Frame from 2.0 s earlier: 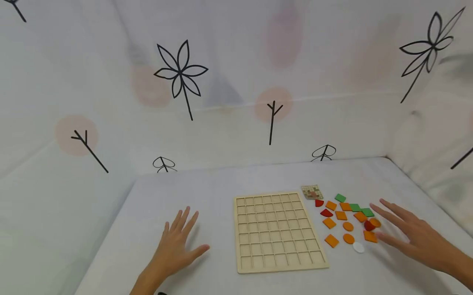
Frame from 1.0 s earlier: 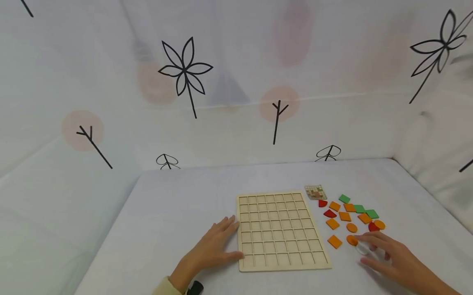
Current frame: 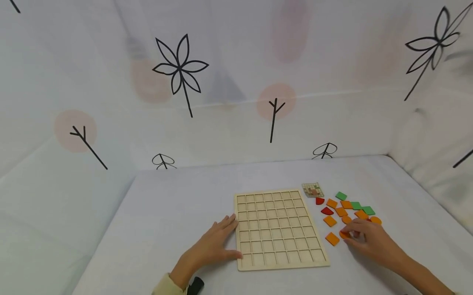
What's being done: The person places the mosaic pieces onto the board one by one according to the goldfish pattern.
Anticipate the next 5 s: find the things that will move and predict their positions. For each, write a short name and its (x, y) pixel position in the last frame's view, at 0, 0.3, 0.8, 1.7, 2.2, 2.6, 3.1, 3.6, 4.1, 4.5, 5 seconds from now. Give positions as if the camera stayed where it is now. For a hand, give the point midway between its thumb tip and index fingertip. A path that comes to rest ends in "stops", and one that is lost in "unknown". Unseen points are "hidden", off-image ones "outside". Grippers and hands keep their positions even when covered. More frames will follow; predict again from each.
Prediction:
orange round mosaic piece: (344, 234) (341, 233) (313, 223) (260, 214) (242, 217) stops
right hand: (349, 240) (346, 239) (320, 226) (264, 217) (248, 220) (249, 219) (265, 221) (291, 219) (339, 216) (373, 219) (382, 224)

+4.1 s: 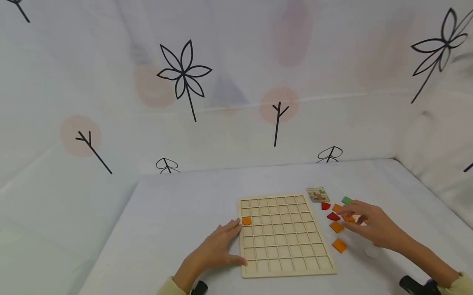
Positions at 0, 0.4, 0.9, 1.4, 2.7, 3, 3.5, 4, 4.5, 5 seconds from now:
orange round mosaic piece: (384, 227) (384, 227) (384, 226) (386, 230) (301, 226) (283, 230) (260, 234) (249, 243) stops
right hand: (346, 221) (382, 225) (391, 230) (393, 232) (306, 229) (287, 233) (264, 236) (253, 246) (256, 245) (273, 240)

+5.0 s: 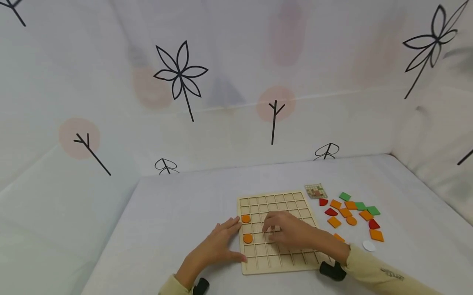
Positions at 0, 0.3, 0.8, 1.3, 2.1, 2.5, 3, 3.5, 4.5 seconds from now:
orange round mosaic piece: (351, 220) (351, 220) (351, 220) (351, 220) (352, 220) (336, 223) (302, 231) (283, 240) (260, 249)
right hand: (272, 237) (293, 232) (325, 222) (347, 223) (357, 225) (342, 226) (307, 234) (286, 243) (264, 254)

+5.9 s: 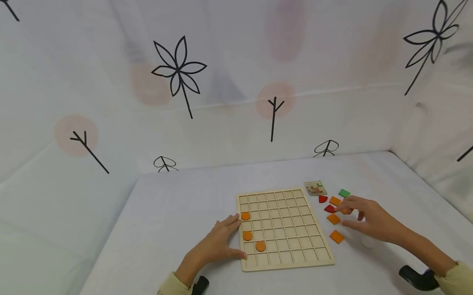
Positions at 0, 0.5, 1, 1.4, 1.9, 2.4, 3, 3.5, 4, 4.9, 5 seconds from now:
red quarter-circle mosaic piece: hidden (372, 219) (371, 220) (371, 220) (372, 220) (367, 219) (334, 213) (285, 214) (266, 216) stops
right hand: (345, 219) (361, 219) (381, 234) (381, 235) (377, 225) (375, 224) (341, 217) (291, 217) (272, 217) stops

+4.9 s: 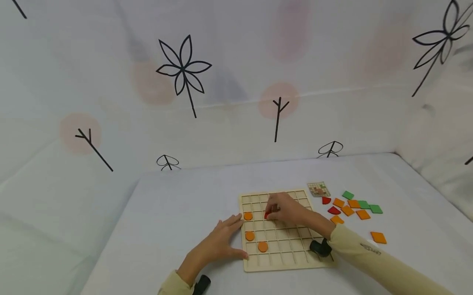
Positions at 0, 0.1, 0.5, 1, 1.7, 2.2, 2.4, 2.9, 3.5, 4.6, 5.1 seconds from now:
orange square mosaic piece: (348, 211) (348, 211) (347, 211) (346, 212) (343, 211) (320, 207) (305, 209) (283, 217) (270, 225) stops
right hand: (273, 217) (274, 216) (308, 206) (353, 215) (351, 212) (326, 209) (312, 210) (288, 218) (276, 226) (285, 226) (332, 233)

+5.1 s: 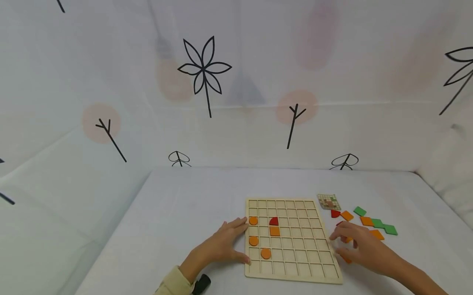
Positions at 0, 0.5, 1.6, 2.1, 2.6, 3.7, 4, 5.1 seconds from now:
white round eye piece: hidden hidden (334, 250) (306, 241) (285, 243) (276, 241) stops
right hand: (338, 247) (376, 274) (340, 251) (311, 244) (290, 247) (281, 247) (281, 247) (347, 245)

